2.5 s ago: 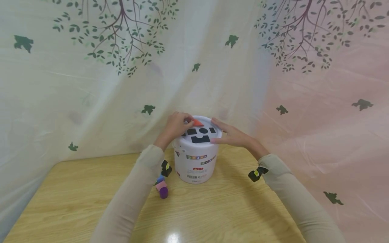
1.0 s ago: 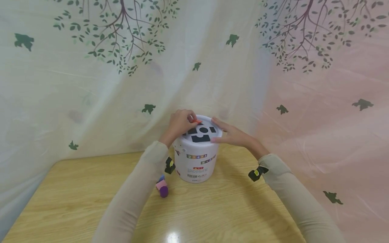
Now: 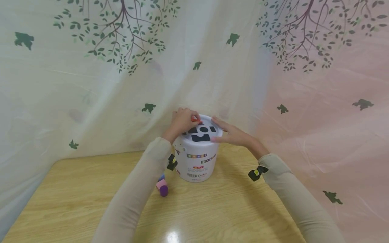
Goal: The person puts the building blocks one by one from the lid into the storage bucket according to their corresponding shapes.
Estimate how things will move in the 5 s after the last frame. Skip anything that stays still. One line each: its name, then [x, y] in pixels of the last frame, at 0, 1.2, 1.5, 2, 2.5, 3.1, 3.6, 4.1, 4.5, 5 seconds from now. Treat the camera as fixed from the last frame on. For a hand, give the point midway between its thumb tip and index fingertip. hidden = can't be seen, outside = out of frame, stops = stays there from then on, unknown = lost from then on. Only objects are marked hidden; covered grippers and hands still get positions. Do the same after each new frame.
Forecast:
blue arch block: [162, 178] [162, 178] [162, 178] [162, 178] [162, 178] [162, 178] [162, 178] [155, 172] stops
left hand: [200, 122] [202, 119] [200, 118] [184, 123] [164, 141] [157, 162] [158, 166] [157, 168] [154, 169] [153, 170]

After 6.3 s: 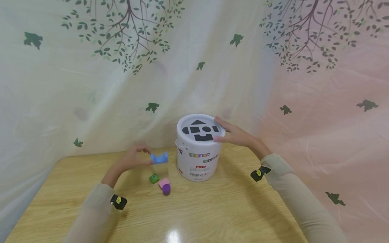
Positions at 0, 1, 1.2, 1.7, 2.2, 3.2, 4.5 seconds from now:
blue arch block: [159, 159] [179, 130] [190, 130] [203, 134] [207, 136] hidden hidden
left hand: [153, 159] [172, 131] [182, 130] [194, 133] [198, 135] [195, 135] [170, 136]

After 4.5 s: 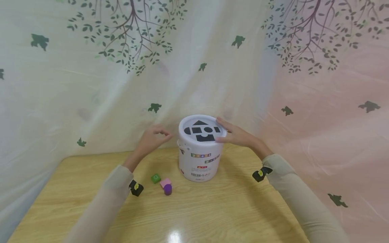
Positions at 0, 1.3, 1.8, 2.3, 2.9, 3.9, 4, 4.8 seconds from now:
green cube block: [156, 178] [156, 177] [156, 177] [156, 177] [155, 173] [165, 138] [167, 136] [187, 124]
left hand: [172, 137] [157, 177] [154, 180] [154, 180] [152, 174] [162, 140] [164, 137] [184, 125]

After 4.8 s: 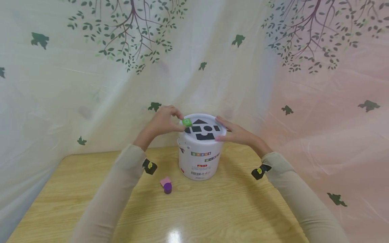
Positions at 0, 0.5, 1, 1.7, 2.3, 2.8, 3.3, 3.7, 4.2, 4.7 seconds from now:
green cube block: [187, 123] [194, 125] [196, 127] [196, 127] hidden hidden hidden hidden hidden hidden
left hand: [184, 124] [191, 126] [194, 127] [194, 128] [194, 127] [185, 127] [173, 145] [170, 162] [166, 177] [166, 181]

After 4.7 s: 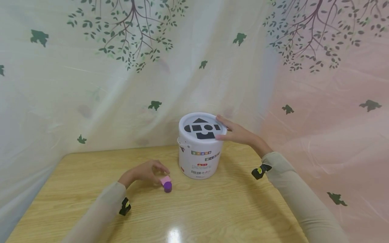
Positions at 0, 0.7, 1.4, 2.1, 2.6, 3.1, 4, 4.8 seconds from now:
pink block: [165, 180] [163, 181] [161, 181] [158, 174] [157, 162] [159, 145] [178, 123] [186, 124]
left hand: [166, 179] [162, 182] [160, 182] [158, 175] [157, 163] [159, 146] [180, 124] [188, 124]

